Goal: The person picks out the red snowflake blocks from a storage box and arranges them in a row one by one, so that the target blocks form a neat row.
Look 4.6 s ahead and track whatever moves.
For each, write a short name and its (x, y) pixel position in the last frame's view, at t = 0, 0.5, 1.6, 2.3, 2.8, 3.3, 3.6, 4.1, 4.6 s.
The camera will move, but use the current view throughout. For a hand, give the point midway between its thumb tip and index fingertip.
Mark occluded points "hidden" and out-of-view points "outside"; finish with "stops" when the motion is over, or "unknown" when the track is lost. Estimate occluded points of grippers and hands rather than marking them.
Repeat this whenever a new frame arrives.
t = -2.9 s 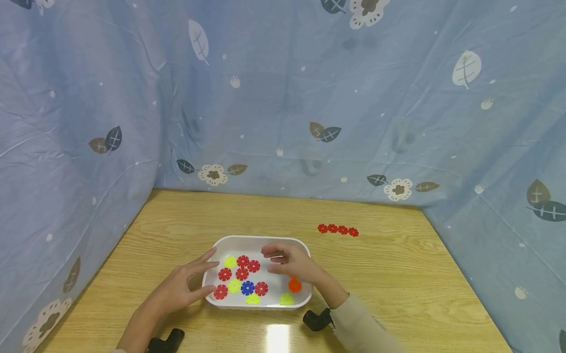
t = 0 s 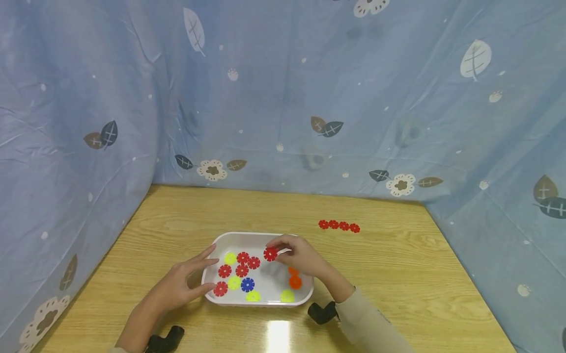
red snowflake block: (271, 254) (301, 235) (367, 228) stops
right hand: (271, 255) (304, 236) (372, 228) (371, 229) (371, 229) (367, 224) (348, 221) (302, 231) (258, 247)

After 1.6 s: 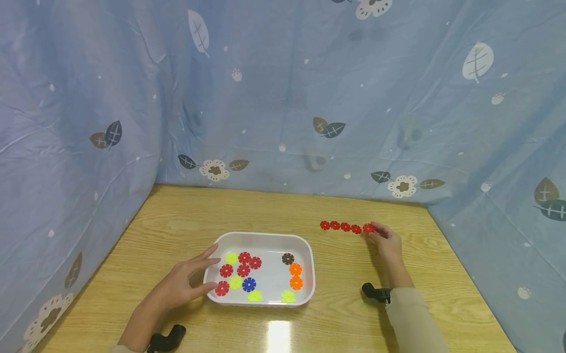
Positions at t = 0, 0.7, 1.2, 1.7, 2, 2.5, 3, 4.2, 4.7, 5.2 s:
right hand: (373, 229) (372, 230) (373, 230) (368, 225) (350, 222) (304, 232) (260, 247) (255, 266) (254, 267) (257, 257)

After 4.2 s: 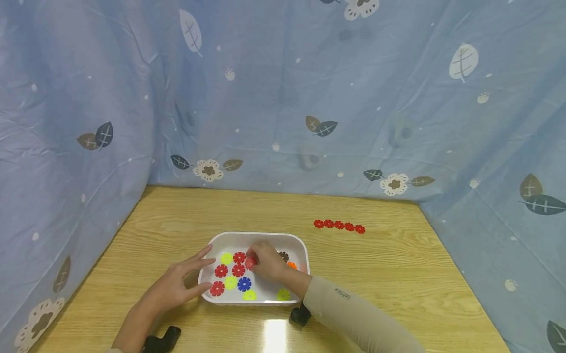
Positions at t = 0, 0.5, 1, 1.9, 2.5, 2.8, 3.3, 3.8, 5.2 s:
red snowflake block: (250, 264) (252, 262) (251, 255) (300, 226) (321, 231) stops
right hand: (249, 265) (249, 266) (252, 256) (304, 227) (325, 232) (324, 234) (324, 234) (326, 233) (259, 245)

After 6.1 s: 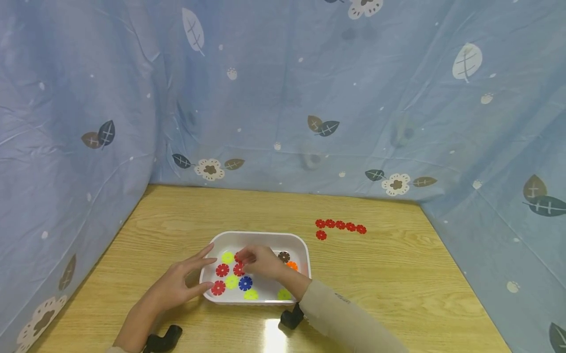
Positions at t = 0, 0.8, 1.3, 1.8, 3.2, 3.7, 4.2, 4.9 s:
red snowflake block: (239, 270) (240, 269) (243, 266) (242, 260) (307, 235) (331, 235) stops
right hand: (239, 267) (239, 271) (239, 269) (243, 262) (310, 235) (335, 235) (338, 234) (339, 233)

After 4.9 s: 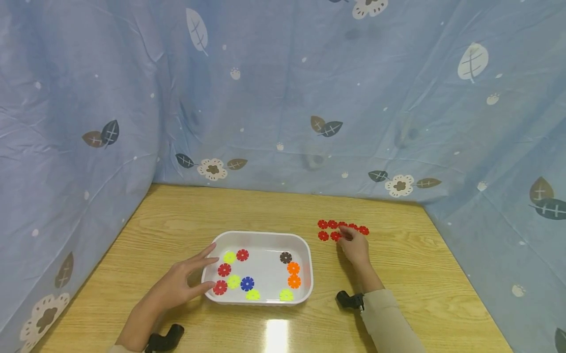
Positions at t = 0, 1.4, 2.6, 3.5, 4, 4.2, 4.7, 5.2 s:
red snowflake block: (242, 255) (242, 255) (244, 259) (245, 259) (244, 254) (249, 249) (281, 232) (320, 228)
right hand: (342, 233) (251, 243) (242, 260) (243, 262) (245, 253) (250, 249) (282, 232) (323, 228)

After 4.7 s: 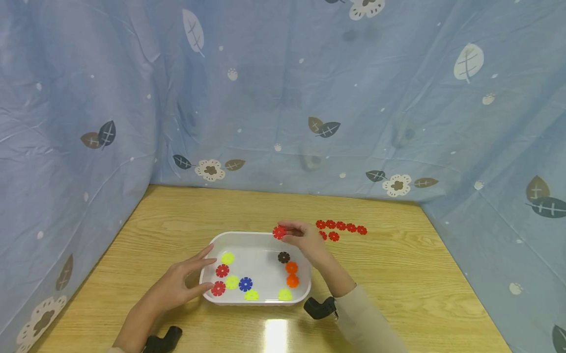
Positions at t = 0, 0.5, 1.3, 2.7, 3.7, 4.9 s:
red snowflake block: (279, 232) (318, 228) (346, 233) stops
right hand: (281, 233) (321, 228) (351, 233) (350, 236) (314, 235) (217, 282)

